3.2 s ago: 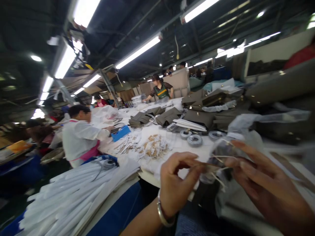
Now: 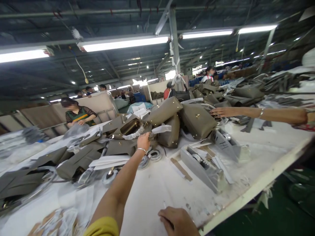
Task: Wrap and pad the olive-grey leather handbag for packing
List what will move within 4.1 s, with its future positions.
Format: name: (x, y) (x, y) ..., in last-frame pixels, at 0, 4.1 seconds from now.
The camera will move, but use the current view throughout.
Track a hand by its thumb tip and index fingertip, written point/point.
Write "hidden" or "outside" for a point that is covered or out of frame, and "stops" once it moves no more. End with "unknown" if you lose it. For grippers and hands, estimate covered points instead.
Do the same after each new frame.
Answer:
left hand: (150, 140)/(151, 133) outside
right hand: (166, 220)/(159, 218) outside

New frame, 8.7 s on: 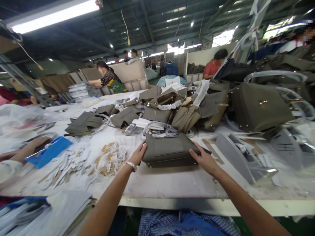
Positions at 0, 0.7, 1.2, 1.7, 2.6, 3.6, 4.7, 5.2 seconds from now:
olive-grey leather handbag: (170, 150) (174, 167) (167, 165) (165, 165) (168, 165) (167, 164) hidden hidden
left hand: (146, 143)/(145, 141) (182, 170)/(182, 154) (162, 186)/(161, 163) (163, 184)/(164, 165) (155, 178)/(162, 168) (173, 189)/(173, 172) unknown
right hand: (190, 149)/(191, 142) (167, 212)/(163, 213) (193, 176)/(187, 164) (178, 178)/(167, 164) (184, 175)/(171, 168) (136, 139)/(138, 138) (209, 128)/(207, 128) (216, 136)/(215, 134)

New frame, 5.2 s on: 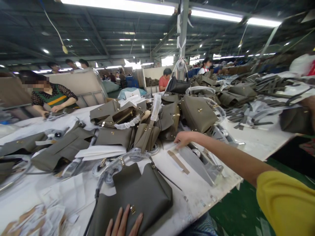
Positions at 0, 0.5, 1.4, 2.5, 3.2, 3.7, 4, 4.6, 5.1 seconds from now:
olive-grey leather handbag: hidden (132, 205) (133, 213) (132, 217) (133, 210) (133, 211) (134, 209) (133, 201) (129, 195)
white translucent wrapping sheet: (171, 146) (172, 142) (128, 193) (129, 206) (132, 204) (132, 205) (133, 204) (133, 198) (130, 193)
right hand: (178, 147)/(177, 144) (177, 134)/(177, 135) (134, 216)/(124, 202) (133, 227)/(120, 210) (137, 219)/(128, 206) (139, 219)/(134, 216) (140, 212)/(135, 213) (143, 203)/(137, 204) (139, 183)/(139, 176)

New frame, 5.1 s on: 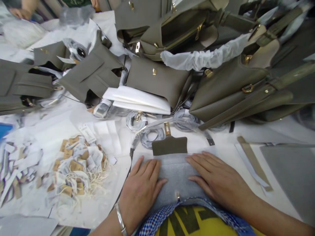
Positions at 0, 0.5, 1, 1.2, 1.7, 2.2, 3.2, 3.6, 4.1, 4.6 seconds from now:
olive-grey leather handbag: (175, 184) (175, 184) (175, 182) (175, 184) (181, 196) (178, 201) (176, 206) (177, 203) (183, 214) (181, 210)
white translucent wrapping sheet: (175, 180) (176, 186) (176, 184) (178, 187) (186, 201) (182, 207) (176, 209) (177, 206) (186, 219) (183, 214)
white folded foam pad: hidden hidden hidden hidden hidden hidden hidden hidden (128, 104) (123, 134)
left hand: (167, 179)/(163, 162) (165, 178)/(156, 177) (165, 171)/(159, 166) (171, 186)/(175, 172) (182, 224)/(183, 189) (182, 224)/(179, 194) outside outside outside outside
right hand: (191, 175)/(187, 160) (188, 175)/(194, 168) (183, 166)/(191, 164) (183, 166)/(191, 164) (182, 159)/(182, 150) (193, 200)/(173, 198) (182, 207)/(175, 201) (176, 200)/(177, 197) (150, 119)/(148, 109) (169, 149)/(152, 134)

